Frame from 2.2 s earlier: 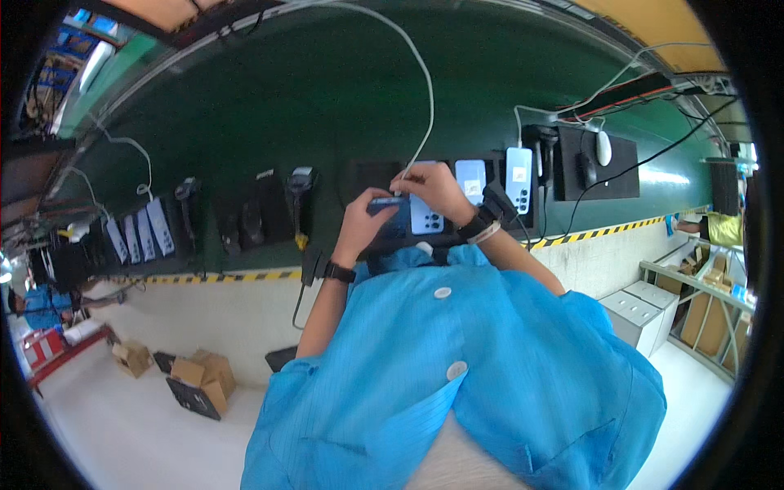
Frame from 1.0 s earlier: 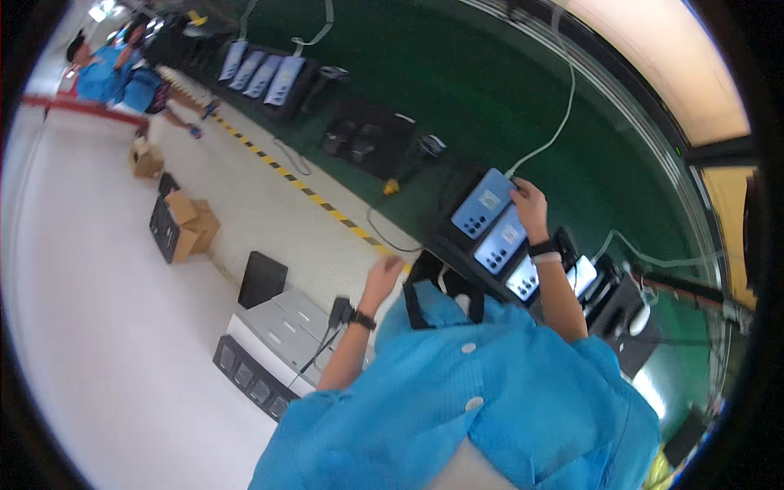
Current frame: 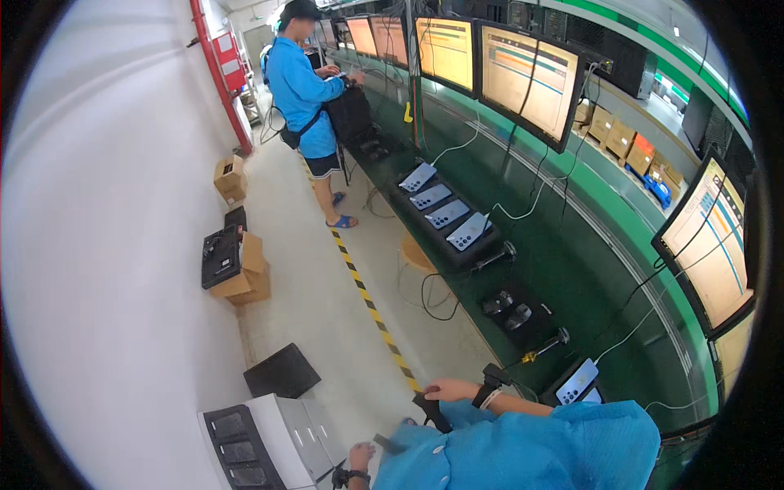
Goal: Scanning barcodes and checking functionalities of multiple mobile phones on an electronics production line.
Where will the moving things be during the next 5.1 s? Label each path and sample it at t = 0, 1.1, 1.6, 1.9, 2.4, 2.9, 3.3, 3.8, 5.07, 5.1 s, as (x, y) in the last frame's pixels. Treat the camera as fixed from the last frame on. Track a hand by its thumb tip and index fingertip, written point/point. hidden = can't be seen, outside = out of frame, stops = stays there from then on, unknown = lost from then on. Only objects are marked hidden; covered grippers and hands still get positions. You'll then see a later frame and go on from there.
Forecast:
light blue smartphone: (469, 232) (469, 232) (469, 232) (469, 232) (463, 247) (468, 253) (466, 245) (466, 253) (471, 230) (471, 230)
white USB cable: (532, 206) (532, 206) (532, 206) (532, 206) (532, 206) (532, 206) (532, 206) (532, 206) (549, 203) (548, 202)
right hand: (425, 397)/(424, 393) (437, 210)/(438, 210) (412, 203)/(420, 206) (418, 209)/(424, 214) (473, 238)/(487, 242) (484, 238)/(488, 248) (475, 237)/(487, 239) (477, 240)/(490, 247) (483, 229)/(483, 238) (483, 228)/(483, 237)

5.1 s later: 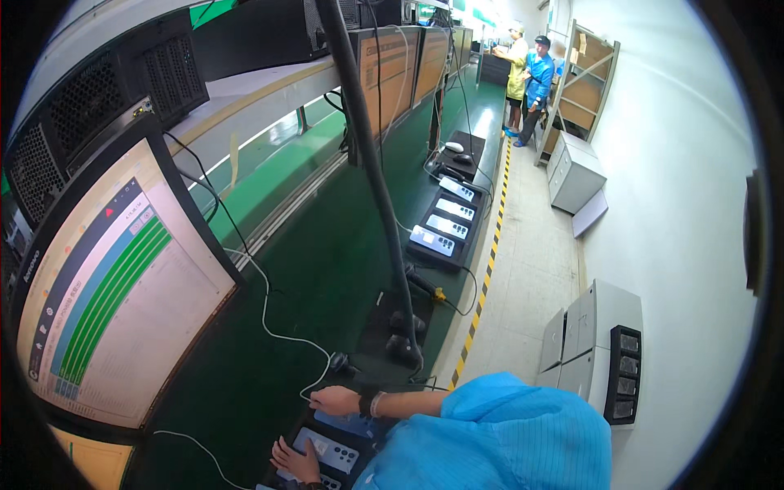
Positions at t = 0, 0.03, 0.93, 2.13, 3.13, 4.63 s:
white USB cable: (266, 321) (265, 322) (324, 313) (291, 368) (283, 359) (270, 381)
black barcode scanner: (342, 365) (342, 365) (352, 364) (338, 437) (334, 435) (340, 376)
left hand: (309, 444)/(280, 441) (308, 444)/(279, 441) (322, 442)/(289, 438) (326, 438)/(288, 433) (324, 435)/(285, 431) (327, 447)/(313, 442)
right hand: (311, 407)/(318, 404) (310, 408)/(317, 404) (364, 376)/(370, 358) (357, 445)/(362, 426) (355, 443)/(359, 425) (308, 438)/(311, 438)

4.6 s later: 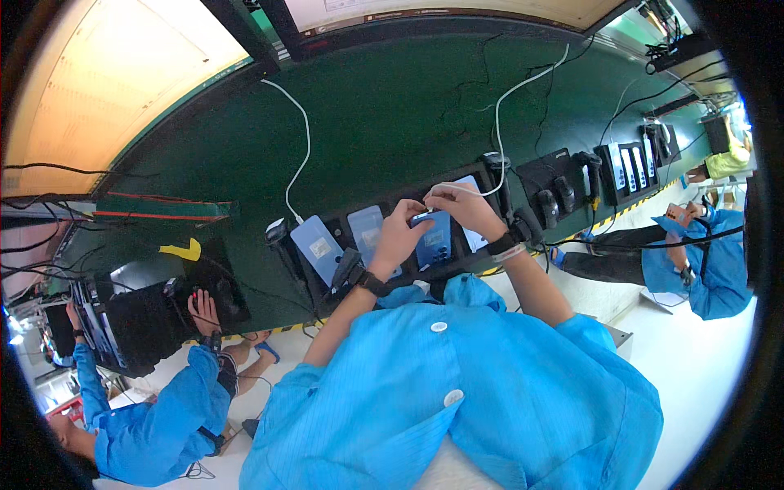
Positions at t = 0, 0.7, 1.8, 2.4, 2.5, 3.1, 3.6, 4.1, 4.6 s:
light blue smartphone: (369, 233) (369, 233) (369, 233) (369, 233) (369, 233) (369, 233) (369, 233) (369, 233) (388, 257)
light blue smartphone: (432, 238) (423, 228) (420, 207) stops
white USB cable: (499, 120) (484, 113) stops
white USB cable: (307, 137) (307, 137) (347, 110) (363, 126) (365, 122) (369, 116) (380, 128) (385, 106) (395, 103)
black barcode scanner: (281, 240) (281, 240) (298, 259) (355, 266) (359, 262) (316, 260) (286, 254) stops
left hand: (431, 224)/(419, 208) (388, 220)/(376, 205) (311, 268)/(306, 268) (366, 277)/(365, 283) (372, 275)/(371, 284) (329, 267)/(332, 277) (298, 257)/(287, 257) (350, 239)/(333, 232) (379, 256)/(371, 242)
right hand: (433, 202)/(431, 203) (419, 203)/(420, 192) (357, 201)/(362, 192) (374, 227)/(374, 206) (378, 217)/(375, 202) (375, 239)/(385, 218) (377, 251)/(385, 228) (377, 229)/(386, 218) (391, 230)/(382, 222)

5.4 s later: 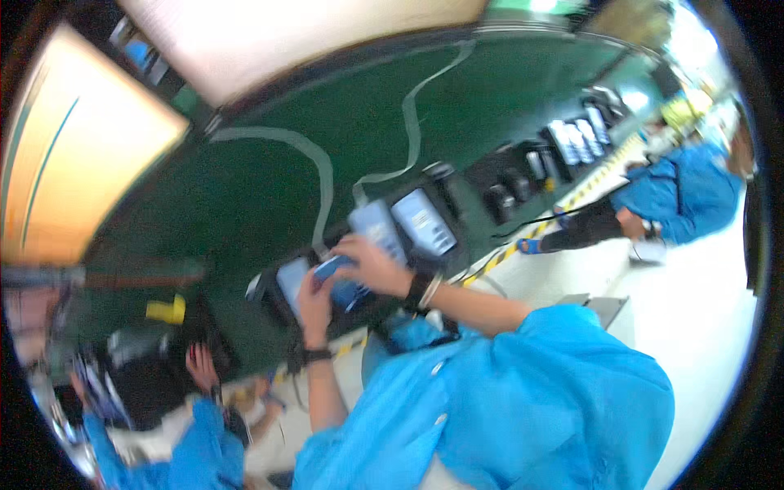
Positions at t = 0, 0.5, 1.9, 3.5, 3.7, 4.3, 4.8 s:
light blue smartphone: (342, 281) (312, 257) stops
white USB cable: (312, 149) (266, 168) stops
left hand: (330, 279)/(322, 268) (392, 286)/(385, 280) (541, 184)/(532, 180) (562, 174)/(549, 181) unknown
right hand: (339, 269)/(338, 251) (549, 253)/(540, 247) (609, 122)/(614, 115) (604, 120)/(604, 109) (604, 124)/(604, 112) stops

